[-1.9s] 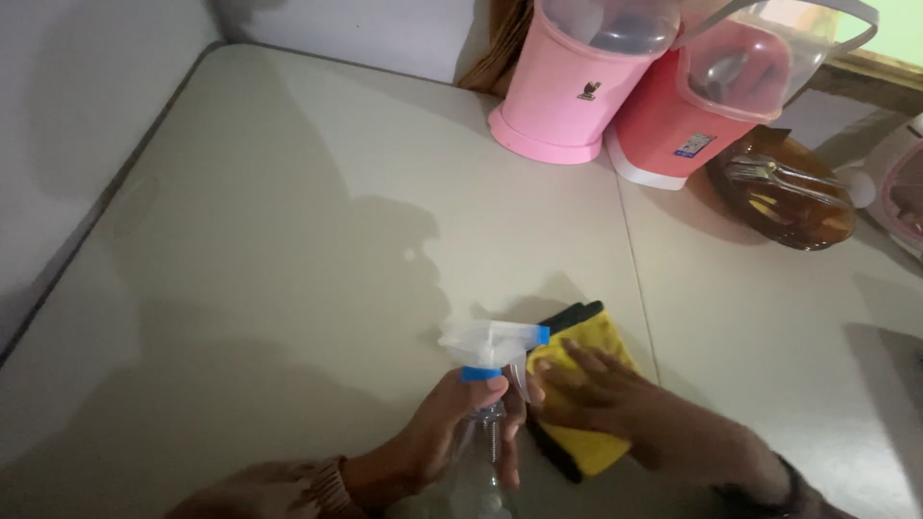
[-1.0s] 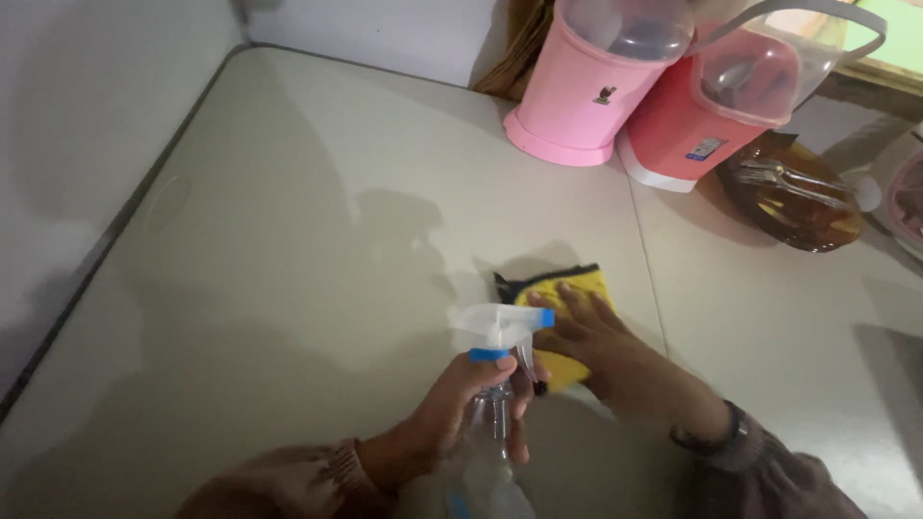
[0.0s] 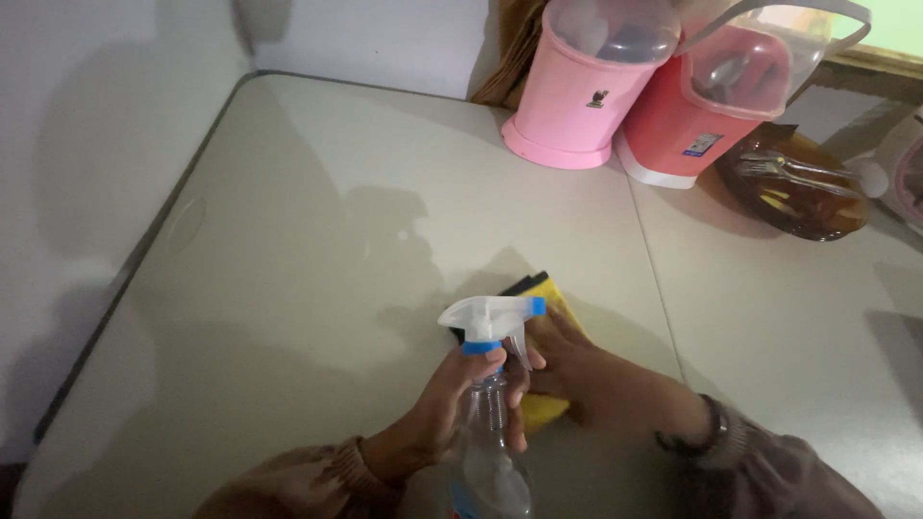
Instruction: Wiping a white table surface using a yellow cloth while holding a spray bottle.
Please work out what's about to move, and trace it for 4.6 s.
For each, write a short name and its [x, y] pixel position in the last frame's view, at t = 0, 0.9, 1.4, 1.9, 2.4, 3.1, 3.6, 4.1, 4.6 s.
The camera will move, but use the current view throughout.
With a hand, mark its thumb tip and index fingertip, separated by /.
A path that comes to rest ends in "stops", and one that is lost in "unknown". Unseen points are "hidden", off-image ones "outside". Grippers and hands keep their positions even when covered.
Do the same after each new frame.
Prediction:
yellow cloth with black trim: [537, 350] [568, 306] [544, 338] [518, 317] [511, 289] [527, 278] [578, 259] [600, 318] [577, 311]
clear spray bottle with blue nozzle: [486, 409] [489, 406] [479, 403] [475, 399] [475, 392] [474, 394] [464, 393] [458, 388] [445, 389]
left hand: [496, 349]/[534, 364] [498, 351]/[539, 370] [485, 352]/[527, 366] [485, 352]/[522, 366] [478, 356]/[521, 369] [479, 365]/[521, 379] [471, 364]/[512, 378] [460, 368]/[500, 355] [450, 377]/[488, 374]
right hand: [563, 424]/[506, 391] [598, 355]/[539, 316] [597, 392]/[528, 368] [551, 380]/[504, 361] [536, 348]/[479, 305] [542, 332]/[486, 289] [577, 313]/[529, 261] [621, 369]/[564, 331] [596, 356]/[534, 315]

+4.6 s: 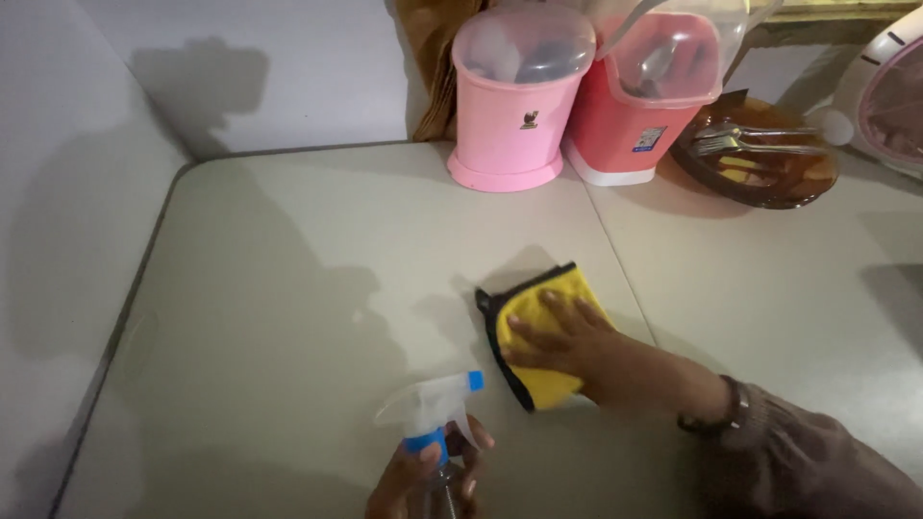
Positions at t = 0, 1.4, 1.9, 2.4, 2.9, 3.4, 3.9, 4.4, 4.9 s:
yellow cloth with black trim: [549, 336] [583, 336] [585, 327] [604, 352] [627, 380] [636, 378] [661, 376] [651, 394] [585, 429]
clear spray bottle with blue nozzle: [430, 451] [408, 451] [412, 443] [463, 433] [474, 453] [485, 471] [477, 455] [477, 478] [461, 486]
left hand: [429, 441]/[474, 421] [413, 450]/[455, 419] [414, 446]/[448, 423] [457, 428]/[502, 415] [467, 440]/[513, 428] [475, 437]/[522, 434] [468, 428]/[514, 422] [464, 430]/[514, 425] [445, 419]/[498, 415]
right hand: [580, 378]/[506, 352] [602, 394]/[536, 349] [595, 380]/[540, 333] [613, 420]/[553, 369] [666, 438]/[576, 402] [686, 433]/[582, 404] [711, 425]/[619, 406] [701, 445]/[612, 428] [650, 473]/[561, 470]

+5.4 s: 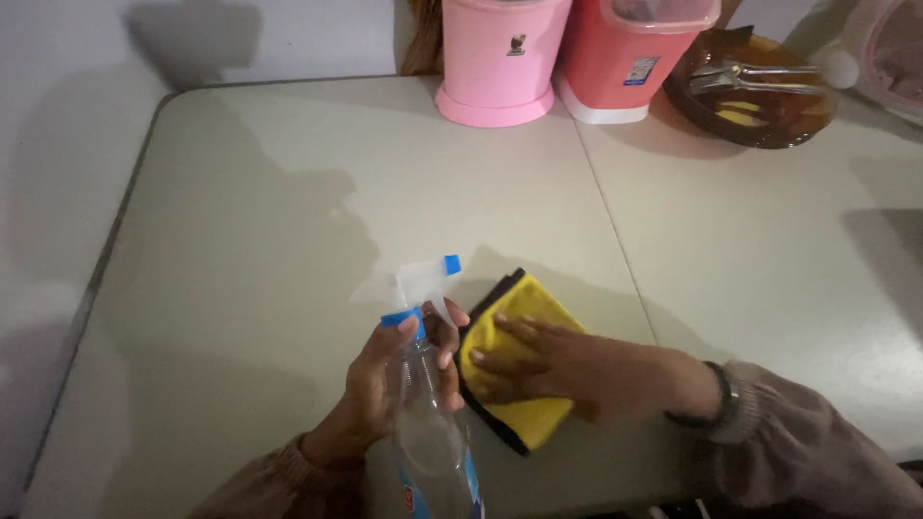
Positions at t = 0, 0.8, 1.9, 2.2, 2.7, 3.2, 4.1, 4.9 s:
yellow cloth with black trim: [522, 360] [546, 334] [530, 355] [512, 323] [519, 327] [537, 349] [577, 383] [640, 376]
clear spray bottle with blue nozzle: [421, 395] [413, 385] [403, 375] [407, 391] [384, 381] [361, 355] [461, 369] [497, 387]
left hand: [403, 315]/[458, 320] [396, 319]/[453, 322] [384, 305]/[440, 312] [404, 316]/[455, 331] [377, 315]/[427, 326] [353, 312]/[406, 325] [464, 310]/[510, 337] [501, 316]/[543, 344]
right hand: [573, 410]/[477, 389] [587, 378]/[512, 371] [586, 401]/[502, 379] [545, 384]/[464, 341] [572, 381]/[480, 347] [581, 393]/[507, 381] [625, 437]/[543, 420] [693, 422]/[610, 411]

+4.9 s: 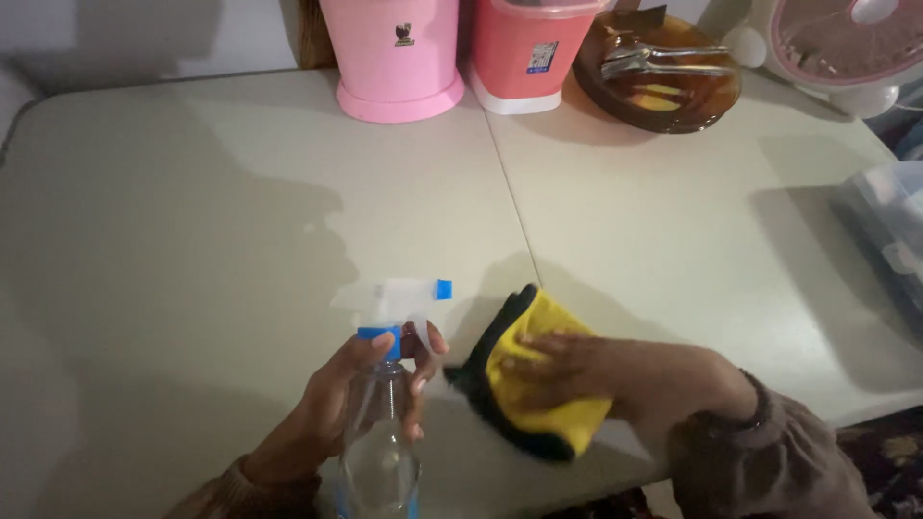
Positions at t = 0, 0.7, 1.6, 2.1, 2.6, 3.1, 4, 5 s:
yellow cloth with black trim: [542, 375] [600, 332] [610, 378] [645, 381] [659, 384] [676, 378] [726, 352] [736, 335]
clear spray bottle with blue nozzle: [381, 404] [385, 417] [439, 400] [478, 415] [503, 416] [506, 414] [506, 408] [498, 407]
left hand: [379, 330]/[436, 352] [384, 344]/[437, 360] [444, 356]/[485, 376] [483, 371]/[524, 392] [508, 378]/[546, 401] [510, 378]/[551, 402] [508, 378]/[548, 403] [502, 380]/[545, 398]
right hand: [594, 416]/[510, 413] [646, 384]/[558, 354] [651, 431]/[564, 384] [682, 435]/[596, 383] [694, 429]/[611, 383] [700, 430]/[625, 375] [726, 415]/[664, 350] [734, 404]/[671, 341]

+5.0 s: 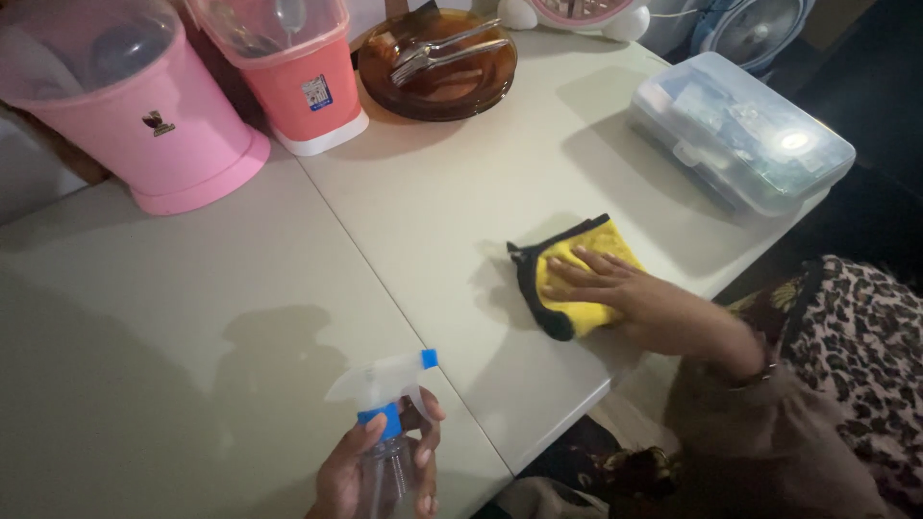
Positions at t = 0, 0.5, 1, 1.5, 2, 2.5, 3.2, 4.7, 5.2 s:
yellow cloth with black trim: [581, 275] [587, 273] [589, 274] [603, 271] [588, 293] [567, 317] [599, 282] [563, 315] [556, 314]
left hand: [375, 417]/[435, 409] [379, 419]/[440, 412] [379, 422]/[439, 417] [377, 417]/[438, 414] [376, 416]/[436, 411] [369, 423]/[427, 403] [390, 436]/[439, 426] [377, 427]/[435, 421] [379, 425]/[427, 417]
right hand: [603, 335]/[532, 303] [601, 329]/[536, 288] [611, 328]/[541, 295] [631, 325]/[558, 287] [626, 341]/[542, 310] [608, 376]/[522, 340] [630, 333]/[554, 301] [606, 357]/[522, 339] [595, 362]/[510, 331]

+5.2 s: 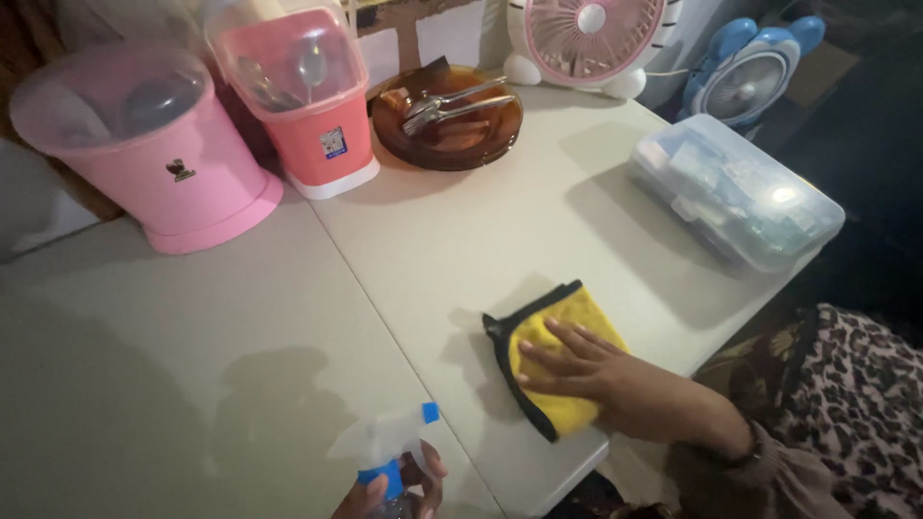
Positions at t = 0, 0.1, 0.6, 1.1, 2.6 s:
yellow cloth with black trim: [560, 358] [574, 355] [566, 336] [553, 337] [577, 303]
right hand: [598, 407]/[514, 375] [612, 408]/[530, 377] [589, 389]/[515, 352] [571, 394]/[512, 345] [575, 367]/[523, 308]

